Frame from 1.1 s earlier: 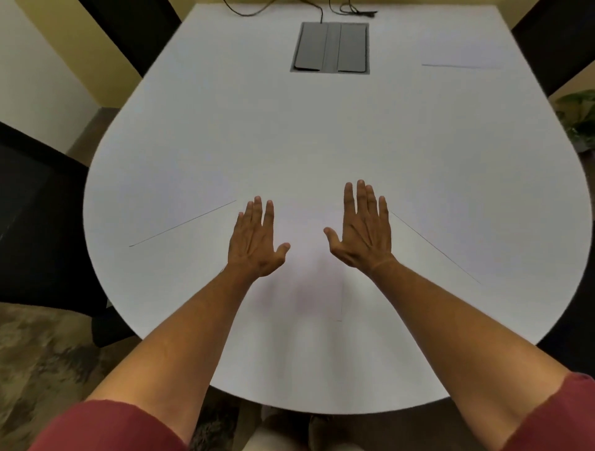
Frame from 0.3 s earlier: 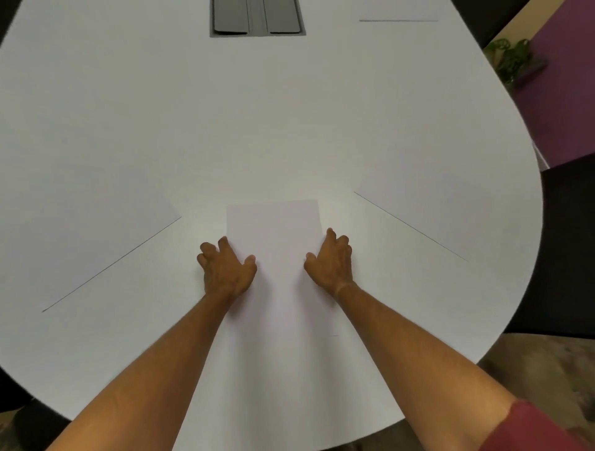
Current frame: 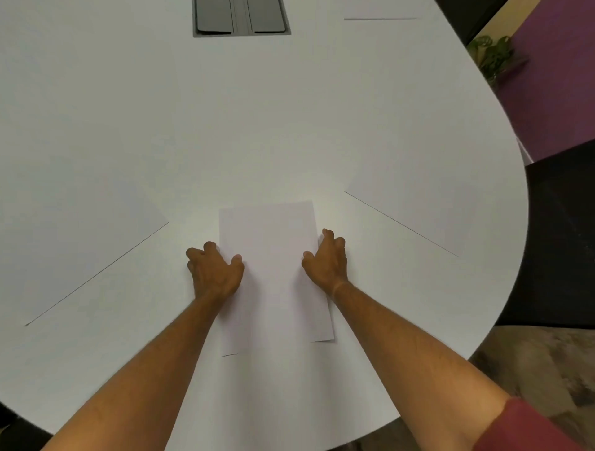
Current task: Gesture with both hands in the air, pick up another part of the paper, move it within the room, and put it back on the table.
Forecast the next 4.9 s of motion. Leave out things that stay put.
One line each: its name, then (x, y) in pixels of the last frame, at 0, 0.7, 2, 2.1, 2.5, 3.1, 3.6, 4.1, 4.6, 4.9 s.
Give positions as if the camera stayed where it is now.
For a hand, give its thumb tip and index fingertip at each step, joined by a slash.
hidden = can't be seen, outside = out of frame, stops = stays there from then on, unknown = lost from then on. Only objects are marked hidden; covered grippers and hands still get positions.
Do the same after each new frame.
white paper sheet: (272, 272) (268, 263) outside outside hidden hidden hidden hidden hidden hidden
left hand: (238, 256)/(213, 250) (211, 246)/(208, 247) outside unknown
right hand: (308, 252)/(325, 231) (316, 244)/(318, 234) (129, 382)/(138, 374) outside unknown

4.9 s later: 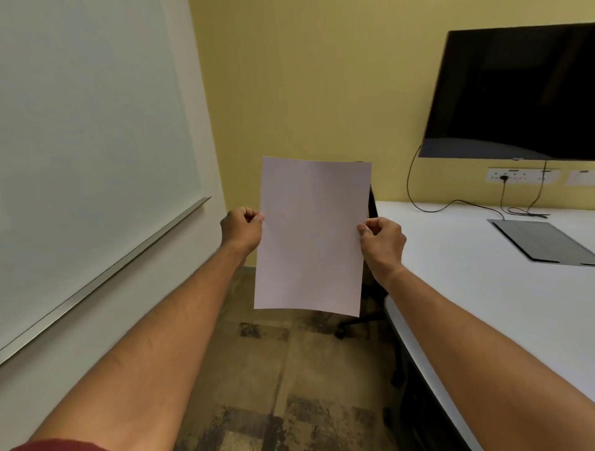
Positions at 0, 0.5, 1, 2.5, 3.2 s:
white paper sheet: (312, 237) (359, 200) (400, 186) (428, 223) (425, 234)
left hand: (259, 214)/(260, 219) (326, 180)/(327, 183) (377, 166)/(377, 168) (427, 207)/(428, 207) (426, 222)/(427, 222)
right hand: (360, 223)/(361, 224) (398, 197)/(397, 198) (435, 186)/(433, 188) (441, 235)/(440, 236) (435, 241)/(434, 243)

